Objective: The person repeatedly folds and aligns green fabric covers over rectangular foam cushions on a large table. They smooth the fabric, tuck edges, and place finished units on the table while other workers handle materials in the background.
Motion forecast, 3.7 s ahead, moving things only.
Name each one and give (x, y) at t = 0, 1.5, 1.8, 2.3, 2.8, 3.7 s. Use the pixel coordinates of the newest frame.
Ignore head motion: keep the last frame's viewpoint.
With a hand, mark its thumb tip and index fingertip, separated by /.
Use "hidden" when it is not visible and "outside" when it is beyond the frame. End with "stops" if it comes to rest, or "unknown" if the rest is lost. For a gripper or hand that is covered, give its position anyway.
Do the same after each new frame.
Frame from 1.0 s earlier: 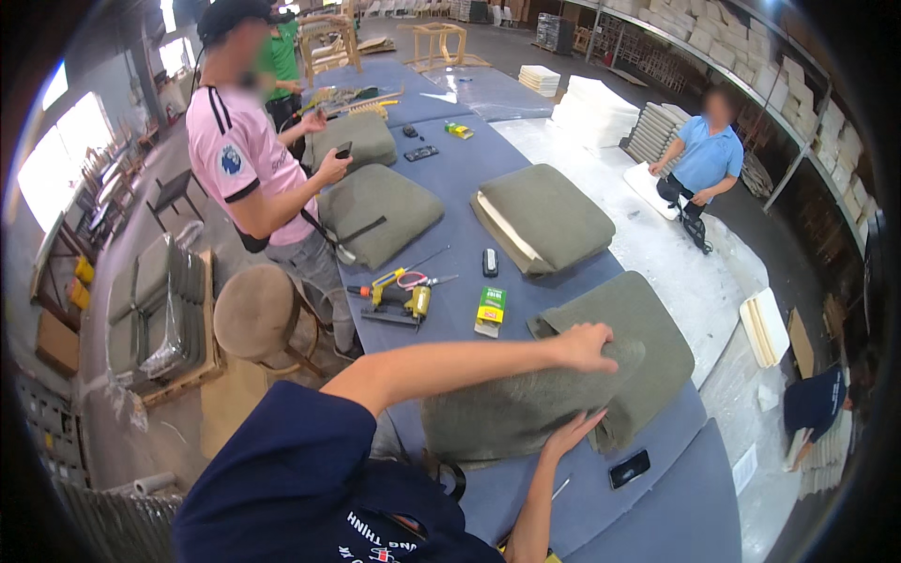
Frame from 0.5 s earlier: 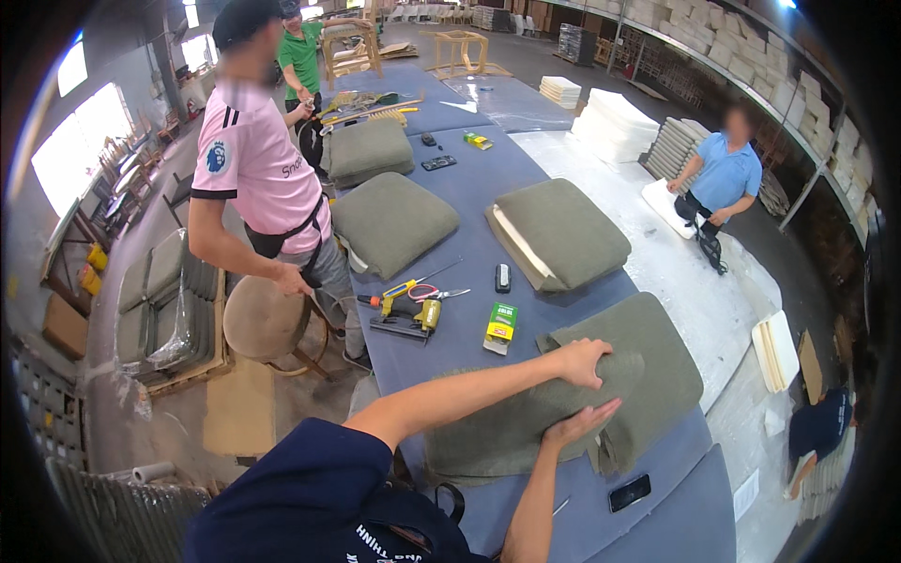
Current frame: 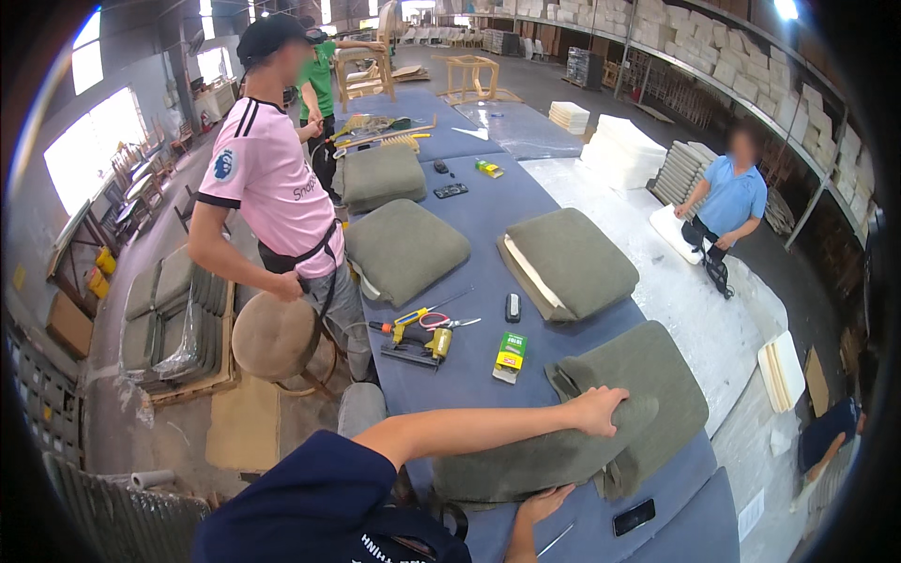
green fabric-covered cushion: (541, 456) (538, 454) (535, 465) (510, 478) (503, 483) (497, 478)
left hand: (609, 431)/(626, 391) (462, 483)/(480, 432) (463, 501)/(482, 453) (444, 504)/(458, 471) (380, 452)/(383, 430) (477, 542)/(512, 504)
right hand: (552, 483)/(574, 482) (523, 508)/(551, 497) (543, 507)/(563, 498) (568, 413)/(580, 403) (562, 415)/(567, 419) (508, 373)/(506, 360)

